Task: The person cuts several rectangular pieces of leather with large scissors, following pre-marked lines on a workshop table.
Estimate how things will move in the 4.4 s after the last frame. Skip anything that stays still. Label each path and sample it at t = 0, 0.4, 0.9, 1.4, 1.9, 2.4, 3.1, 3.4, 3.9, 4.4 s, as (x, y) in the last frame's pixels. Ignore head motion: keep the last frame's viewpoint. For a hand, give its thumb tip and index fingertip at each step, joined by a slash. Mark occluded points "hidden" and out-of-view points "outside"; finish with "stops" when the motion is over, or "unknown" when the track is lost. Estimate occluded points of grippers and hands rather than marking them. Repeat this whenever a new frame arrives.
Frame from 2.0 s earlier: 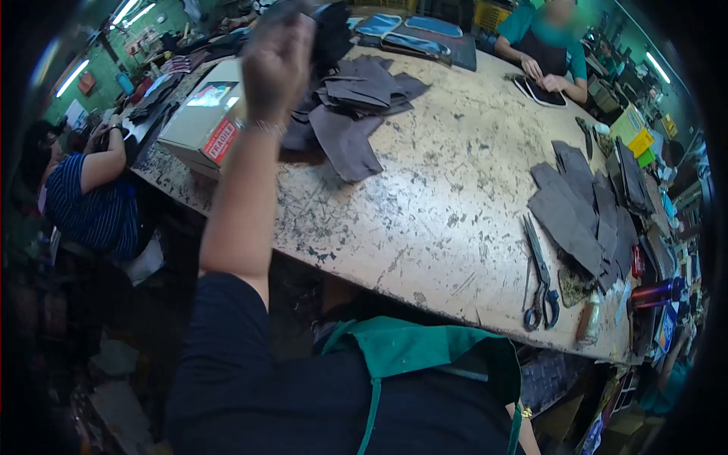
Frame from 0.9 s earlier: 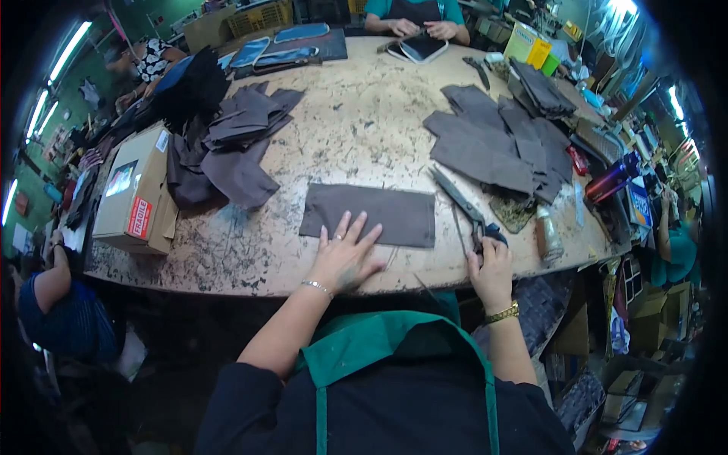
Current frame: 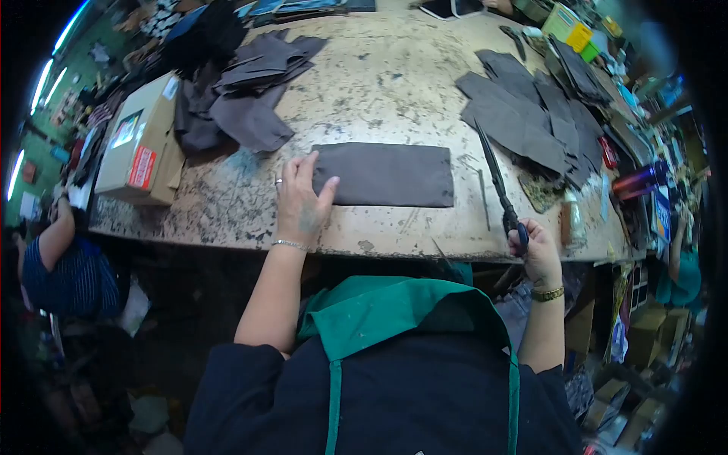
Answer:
large scissors with dark blue handles: (504, 199) (486, 266) (473, 252) (470, 240) (468, 233) (464, 230) (465, 231) (466, 228) (503, 206) (504, 195)
gray-brown rectangular leather piece: (382, 175) (382, 174) (382, 172) (384, 173) (385, 172) (385, 173) (389, 187) (389, 188) (387, 187) (400, 196)
left hand: (337, 184)/(315, 153) (436, 205)/(440, 187) (442, 196)/(447, 186) (441, 199)/(447, 189) (442, 197)/(448, 189) (442, 199)/(448, 190) (445, 218)/(450, 209) (444, 218)/(448, 209) (439, 214)/(442, 206) (444, 239)/(454, 228)
right hand: (511, 231)/(514, 231) (490, 318)/(483, 315) (471, 295)/(471, 304) (463, 279)/(469, 295) (468, 263)/(466, 283) (455, 255)/(462, 275) (456, 250)/(459, 273) (459, 252)/(462, 274) (502, 246)/(519, 237) (456, 184)/(466, 160)

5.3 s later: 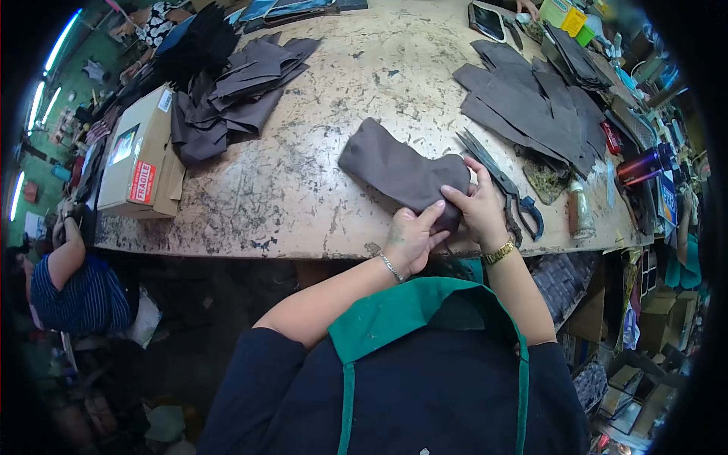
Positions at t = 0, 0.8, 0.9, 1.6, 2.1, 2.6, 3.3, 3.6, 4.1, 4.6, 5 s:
large scissors with dark blue handles: (508, 189) (508, 187) (508, 189) (508, 190) (513, 197) (489, 256) (478, 234) (476, 233) stops
gray-brown rectangular leather piece: (403, 173) (404, 184) (405, 183) (214, 162) (377, 165) (381, 171) (392, 171) (393, 171) (394, 171) (393, 172) (398, 186)
left hand: (435, 195)/(435, 192) (336, 194)/(318, 173) (338, 192)/(321, 172) (213, 174)/(192, 151) (409, 202)/(415, 162) (414, 203)/(426, 172) (437, 193)/(451, 183) unknown
right hand: (447, 187)/(463, 161) (527, 223)/(534, 212) (525, 227)/(530, 216) (517, 231)/(523, 222) (512, 241)/(523, 240) (496, 311)/(491, 309) (478, 272)/(477, 288) (472, 273)/(476, 288) (474, 262)/(477, 282) (468, 264)/(475, 281) (475, 261)/(477, 281)

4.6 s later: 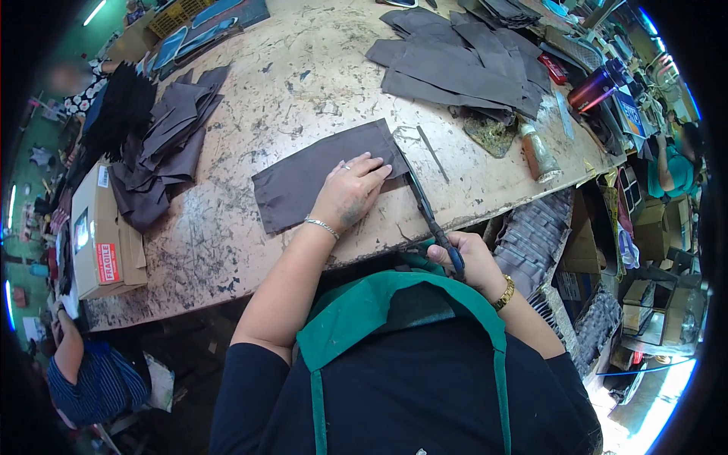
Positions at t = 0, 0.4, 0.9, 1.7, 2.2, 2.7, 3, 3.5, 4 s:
large scissors with dark blue handles: (425, 208) (428, 208) (429, 211) (468, 203) (459, 196) (440, 225) (426, 227) (420, 221) (419, 223)
gray-brown rectangular leather piece: (329, 175) (337, 189) (340, 193) (338, 189) (289, 196) (294, 195) (312, 193) stops
left hand: (378, 182)/(387, 170) (387, 202)/(397, 187) (389, 209)/(399, 194) (377, 178)/(376, 170) (263, 243)/(224, 233) (353, 188)/(347, 172) (371, 186)/(371, 173) (377, 194)/(380, 179) (376, 192)/(378, 177)
right hand: (426, 250)/(442, 262) (430, 246)/(443, 262) (429, 251)/(441, 262) (468, 233)/(469, 246) (460, 245)/(465, 251) (451, 281)/(461, 278) (444, 275)/(449, 278) (432, 269)/(442, 276) (429, 271)/(447, 275)

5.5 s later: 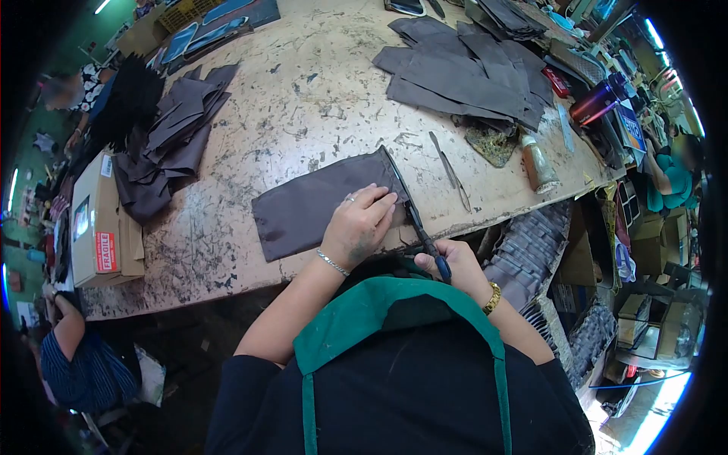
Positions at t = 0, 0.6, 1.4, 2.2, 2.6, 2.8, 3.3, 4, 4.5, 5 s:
large scissors with dark blue handles: (413, 213) (413, 214) (455, 151) (452, 148) (452, 148) (452, 148) (452, 148) (455, 149) (458, 151) (460, 158)
gray-brown rectangular leather piece: hidden (327, 210) (345, 225) (457, 89) stops
gray-brown rectangular leather piece: hidden hidden hidden (183, 157) (190, 150) (195, 148) (203, 130) (351, 187) (324, 211) (323, 210)
right hand: (414, 258)/(429, 270) (412, 253)/(425, 266) (460, 196)/(477, 169) (484, 119)/(504, 97) (383, 239)/(395, 203) (383, 239)/(395, 202) (391, 237)/(399, 197) (471, 192)/(480, 180) (468, 192)/(480, 178) (475, 194)/(491, 188)

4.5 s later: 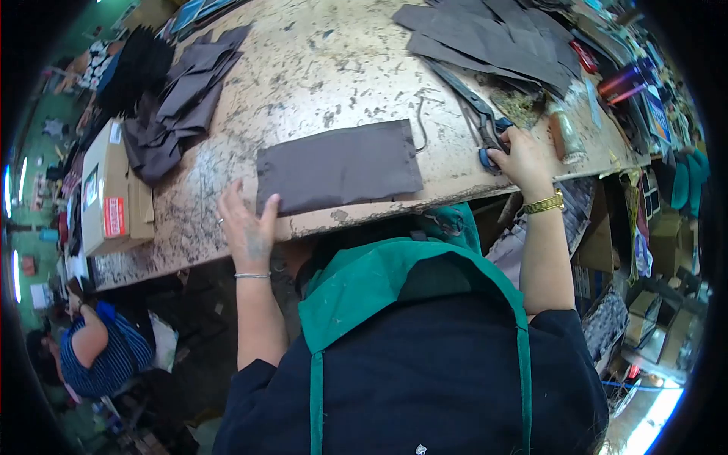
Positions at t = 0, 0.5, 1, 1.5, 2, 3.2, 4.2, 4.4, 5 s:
large scissors with dark blue handles: (482, 111) (484, 118) (501, 142) (438, 181) (476, 204) (439, 195) (429, 180) stops
gray-brown rectangular leather piece: (339, 166) (338, 165) (352, 158) (329, 153) (294, 155) (326, 152) (330, 150) stops
left hand: (276, 194)/(247, 180) (386, 214)/(376, 159) (361, 199)/(371, 193) (344, 135)/(316, 116) (300, 193)/(320, 161) (390, 160)/(394, 151) (393, 162)/(397, 153) stops
right hand: (492, 153)/(505, 140) (500, 156)/(517, 152) (519, 204)/(498, 194) (482, 207)/(461, 236) (493, 264)/(491, 263) (447, 248)/(454, 254) (430, 230)/(444, 243) (425, 227)/(441, 240) (421, 211)/(434, 232)

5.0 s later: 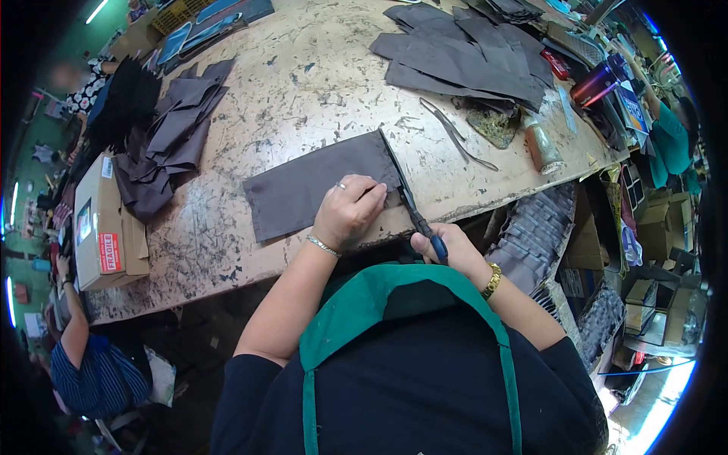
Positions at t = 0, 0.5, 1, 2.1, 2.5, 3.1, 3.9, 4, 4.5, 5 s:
large scissors with dark blue handles: (411, 205) (411, 204) (435, 188) (376, 144) (376, 144) (376, 144) (429, 158) (437, 161) (451, 178) (450, 214)
gray-brown rectangular leather piece: (320, 184) (321, 184) (321, 187) (454, 71) stops
gray-brown rectangular leather piece: hidden hidden hidden (163, 154) (119, 141) (324, 229) (338, 146) (341, 144) (323, 177) (326, 178)
left hand: (379, 196)/(383, 187) (380, 199)/(384, 190) (364, 193)/(367, 183) (196, 129)/(179, 129) (91, 136)/(98, 134) (314, 221)/(319, 205) (321, 143)/(301, 117) (320, 171)/(299, 141) (355, 234)/(342, 196) (392, 178)/(396, 170)
right hand: (408, 238)/(423, 255) (402, 237)/(418, 251) (438, 227)/(460, 231) (393, 190)/(401, 146) (383, 198)/(392, 157) (377, 184)/(376, 177) (450, 201)/(460, 182) (456, 205)/(463, 186) (482, 223)/(479, 215) (471, 273)/(473, 272)

